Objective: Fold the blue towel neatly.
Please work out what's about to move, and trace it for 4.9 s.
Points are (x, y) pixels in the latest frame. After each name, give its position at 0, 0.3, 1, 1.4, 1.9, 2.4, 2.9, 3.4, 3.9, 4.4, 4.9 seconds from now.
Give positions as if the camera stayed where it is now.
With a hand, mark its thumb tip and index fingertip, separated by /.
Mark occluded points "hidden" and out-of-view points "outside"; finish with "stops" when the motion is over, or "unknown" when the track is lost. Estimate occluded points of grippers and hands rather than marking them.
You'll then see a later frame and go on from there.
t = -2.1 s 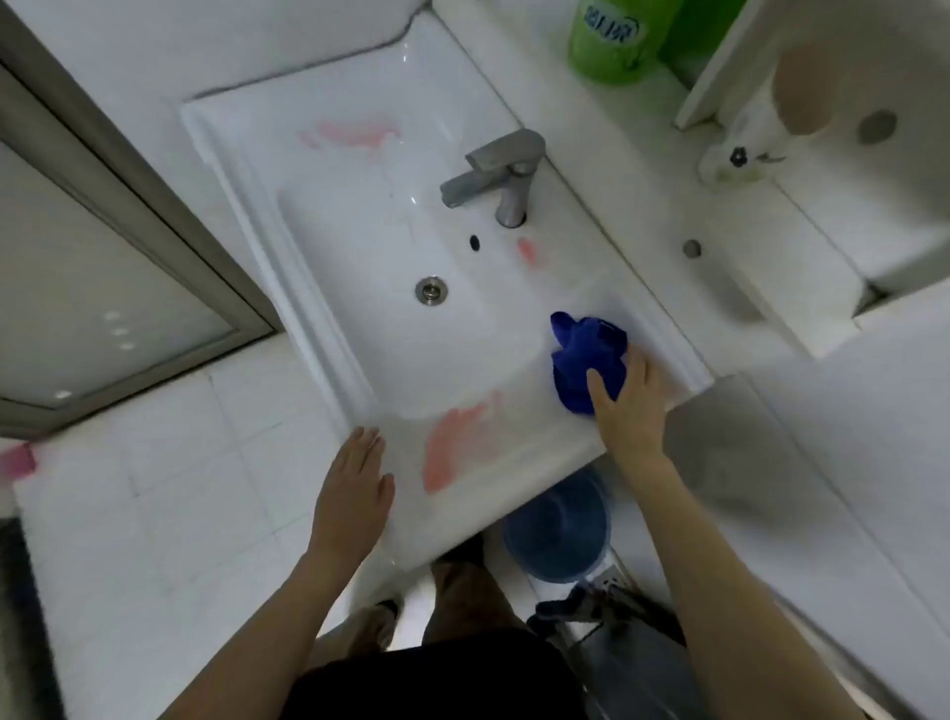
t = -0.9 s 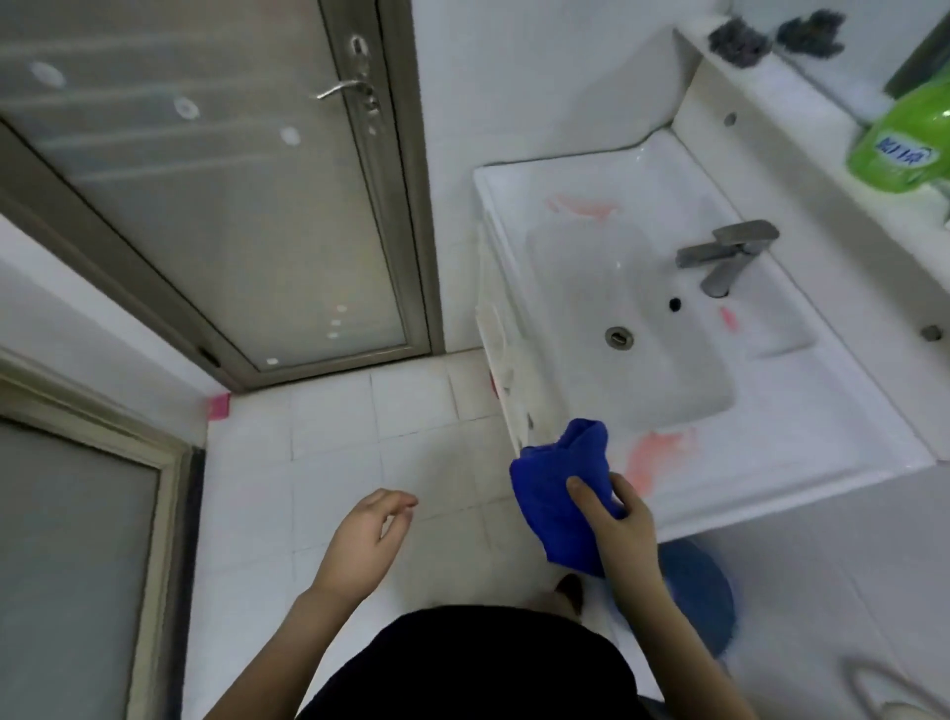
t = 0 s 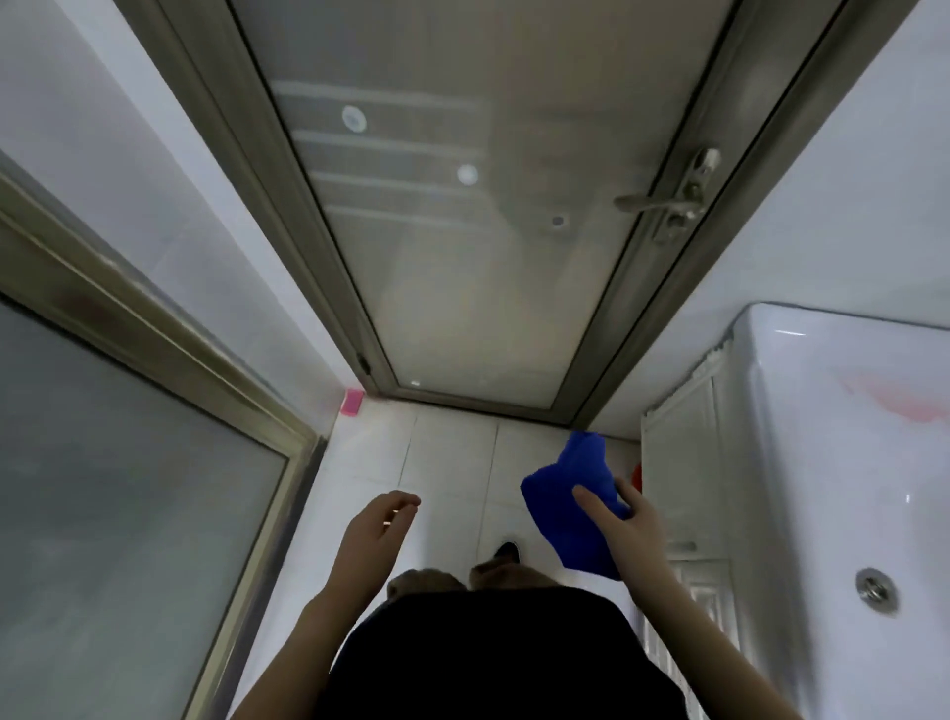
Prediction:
blue towel: (572, 503) (584, 394) (678, 452) (831, 561) outside (877, 576) (890, 600) (880, 596) (889, 585) (878, 592) (895, 582)
left hand: (409, 509)/(424, 506) (439, 380)/(453, 378) (610, 355)/(616, 358) (743, 436)/(745, 445) (924, 488)/(922, 498) (894, 563)/(900, 562) (911, 580)/(899, 568) (862, 561)/(869, 564) (861, 523)/(859, 522) (887, 583)/(880, 573) (893, 557)/(883, 526)
right hand: (575, 486)/(581, 485) (592, 378)/(596, 381) (698, 445)/(681, 467) (856, 564)/(827, 576) outside (868, 571)/(889, 591) (904, 615)/(908, 624) (894, 581)/(908, 590) (917, 640)/(927, 634) (885, 611)/(917, 624) (914, 647)/(916, 629)

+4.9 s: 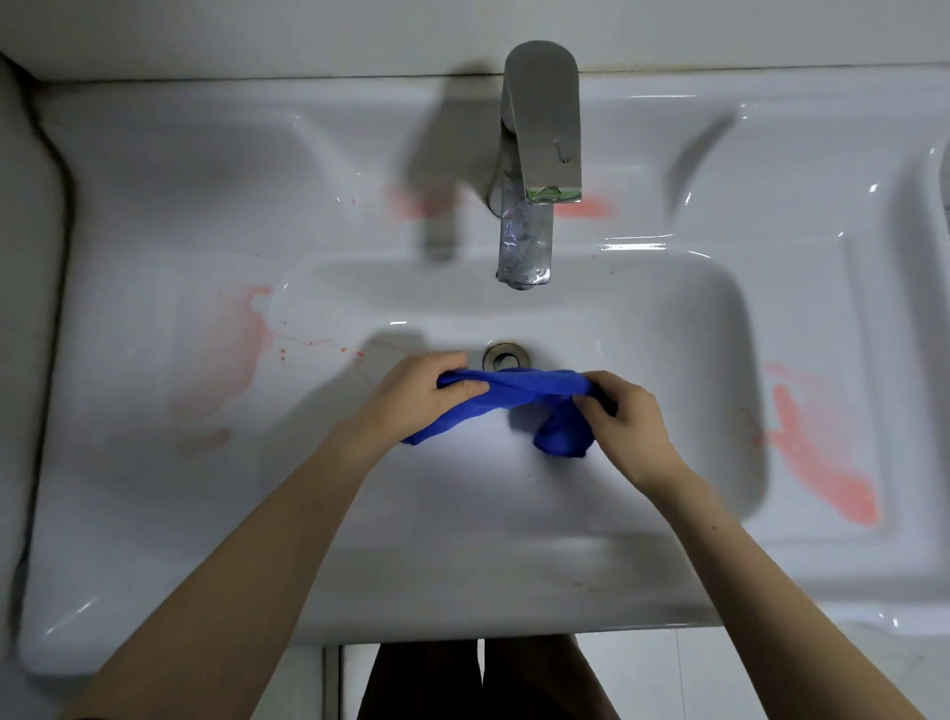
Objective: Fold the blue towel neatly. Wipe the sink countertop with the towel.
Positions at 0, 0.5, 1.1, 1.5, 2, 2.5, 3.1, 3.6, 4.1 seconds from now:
blue towel: (512, 398) (510, 387) (505, 383) (515, 383) (513, 384) (538, 384) (563, 374) (557, 382) (548, 380)
left hand: (478, 384)/(440, 393) (450, 367)/(444, 334) (421, 395)/(414, 353) (456, 393)/(413, 352) (437, 391)/(433, 355) (474, 382)/(462, 333) (586, 398)/(580, 363) (502, 393)/(503, 361) (459, 411)/(461, 384)
right hand: (586, 400)/(566, 394) (577, 353)/(577, 328) (575, 384)/(586, 344) (585, 380)/(599, 341) (584, 381)/(599, 342) (640, 387)/(647, 345) (645, 390)/(652, 346) (582, 374)/(627, 352) (545, 382)/(557, 376)

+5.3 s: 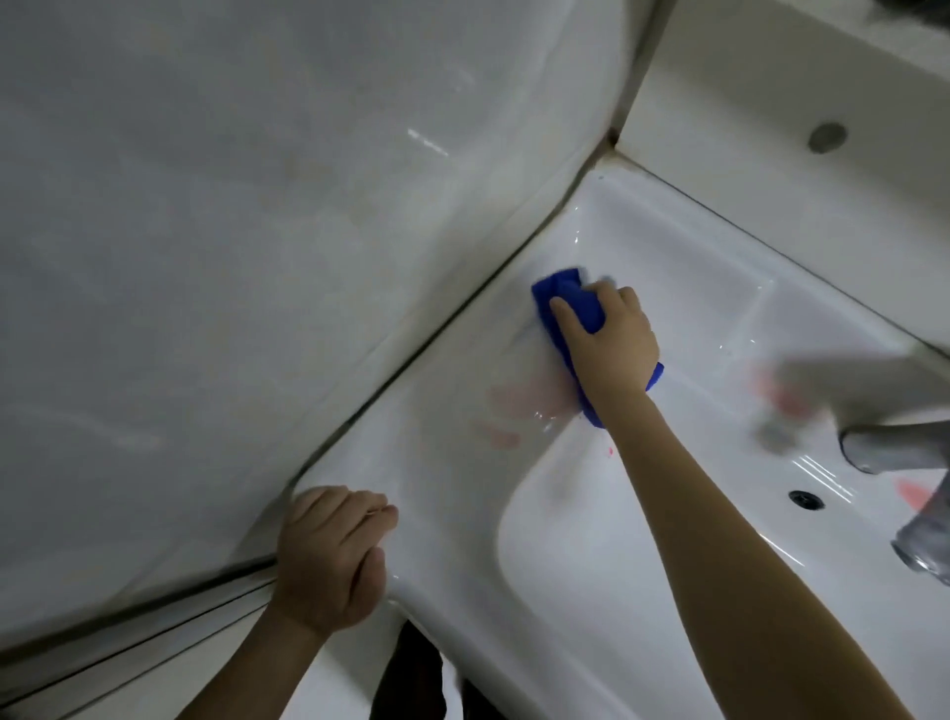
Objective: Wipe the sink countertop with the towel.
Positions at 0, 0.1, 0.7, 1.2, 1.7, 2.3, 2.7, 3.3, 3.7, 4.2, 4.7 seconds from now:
blue towel: (579, 330) (534, 366) (474, 434) (449, 470) (451, 490) (469, 421) (568, 337) (547, 674) (444, 565) (485, 600) (595, 714)
right hand: (560, 300)/(579, 301) (521, 342)/(536, 337) (470, 438)/(478, 409) (448, 480)/(453, 443) (444, 498)/(446, 456) (448, 401)/(467, 372) (559, 315)/(573, 300) (521, 657)/(520, 619) (428, 558)/(436, 525) (472, 599)/(482, 579) (576, 703)/(581, 681)

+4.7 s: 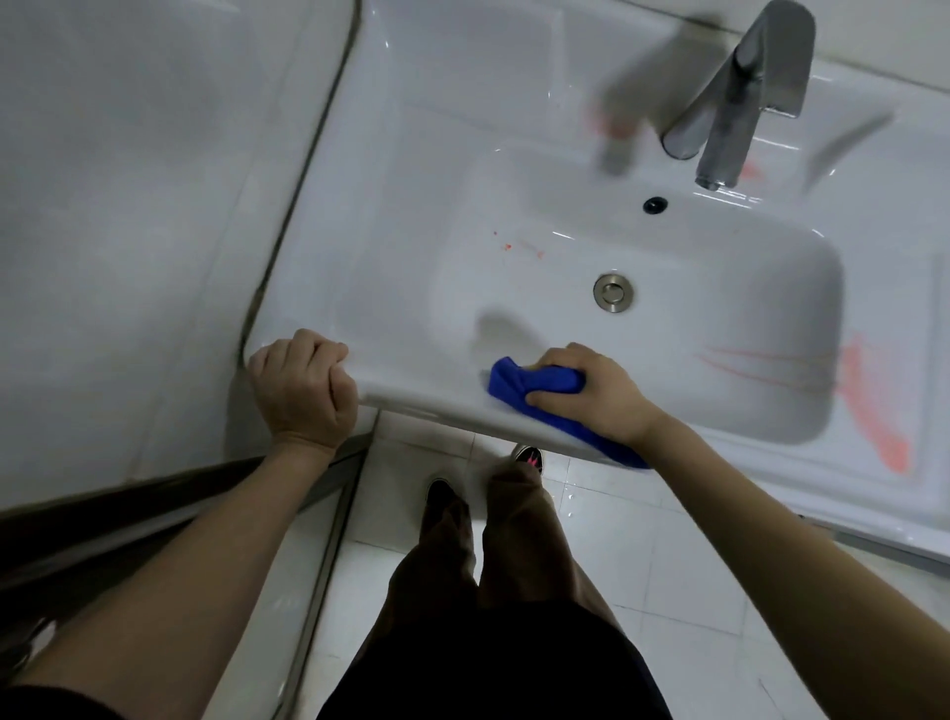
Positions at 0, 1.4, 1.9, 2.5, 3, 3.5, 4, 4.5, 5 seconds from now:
blue towel: (546, 398) (461, 119) (399, 361) (396, 369) (518, 403) (735, 465) (633, 442) (690, 452) (898, 511)
left hand: (332, 353)/(339, 356) (331, 347)/(341, 347) (331, 349)/(334, 357) (328, 360)/(333, 361) (329, 363)/(339, 359) (331, 365)/(338, 358) (560, 426)/(547, 432) (546, 410)/(538, 420) (547, 413)/(536, 423)
right hand: (531, 399)/(530, 385) (449, 111)/(456, 89) (385, 359)/(386, 338) (381, 356)/(387, 356) (500, 384)/(506, 379) (715, 444)/(722, 450) (621, 423)/(621, 424) (674, 427)/(676, 425) (882, 490)/(889, 495)

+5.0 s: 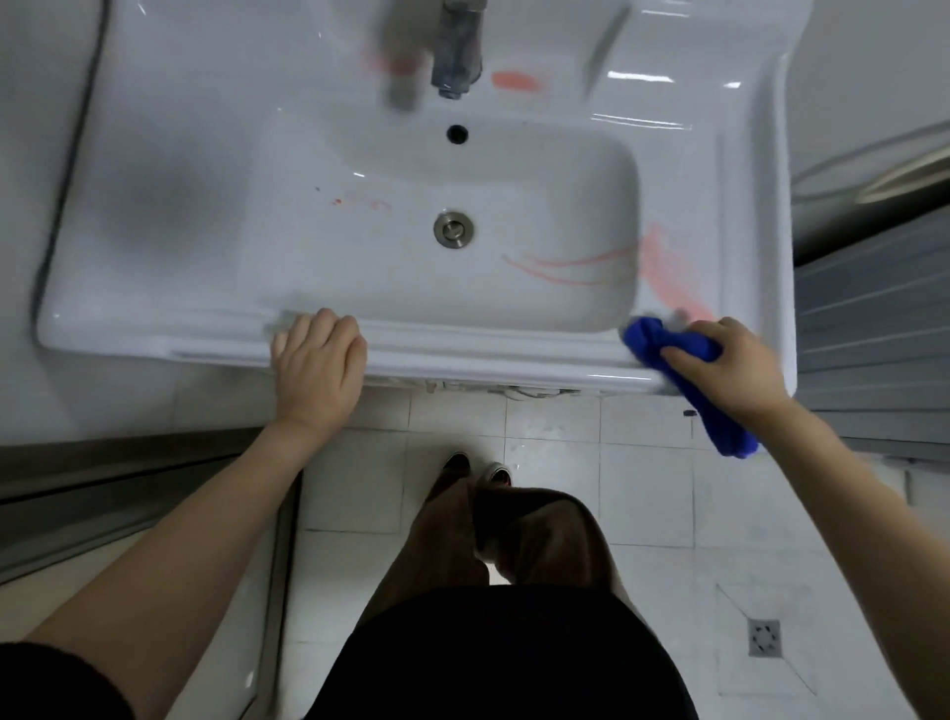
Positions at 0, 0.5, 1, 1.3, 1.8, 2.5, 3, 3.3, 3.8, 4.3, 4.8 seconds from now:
blue towel: (683, 368) (554, 357) (544, 353) (679, 367) (537, 353) (571, 357) (758, 356) (758, 235) (767, 318) (779, 296) (764, 120)
left hand: (348, 338)/(344, 351) (351, 339)/(349, 354) (351, 340)/(349, 352) (351, 341)/(351, 352) (357, 339)/(353, 351) (353, 338)/(352, 352) (625, 348)/(605, 361) (608, 342)/(601, 364) (609, 336)/(601, 362) (607, 339)/(600, 360) (607, 339)/(593, 358)
right hand: (667, 352)/(676, 357) (538, 344)/(544, 347) (528, 342)/(534, 346) (669, 354)/(675, 357) (524, 342)/(531, 346) (560, 345)/(568, 347) (748, 364)/(757, 350) (754, 237)/(752, 219) (754, 324)/(750, 310) (765, 300)/(759, 286) (758, 109)/(754, 99)

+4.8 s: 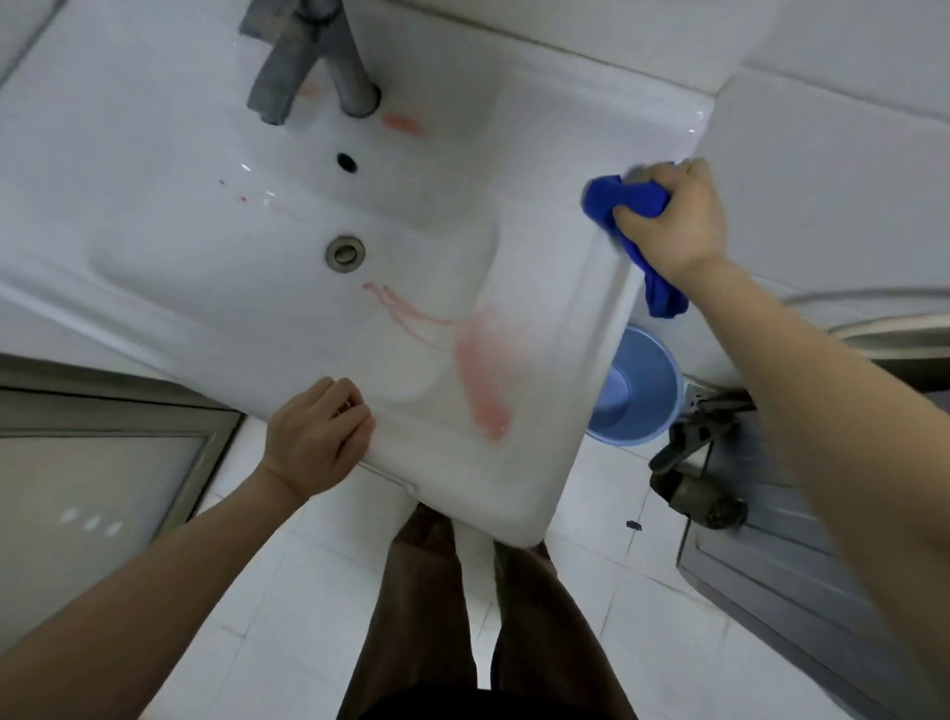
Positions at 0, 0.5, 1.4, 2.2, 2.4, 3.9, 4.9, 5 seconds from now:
blue towel: (632, 224) (563, 403) (582, 359) (475, 381) (481, 329) (474, 404) (449, 416) (467, 406)
left hand: (368, 407)/(356, 422) (367, 407)/(355, 420) (365, 405)/(358, 422) (360, 429)/(366, 435) stops
right hand: (624, 210)/(625, 197) (546, 406)/(551, 383) (571, 365)/(573, 341) (446, 372)/(459, 347) (453, 313)/(465, 291) (453, 402)/(445, 370) (422, 405)/(425, 372) (439, 393)/(442, 362)

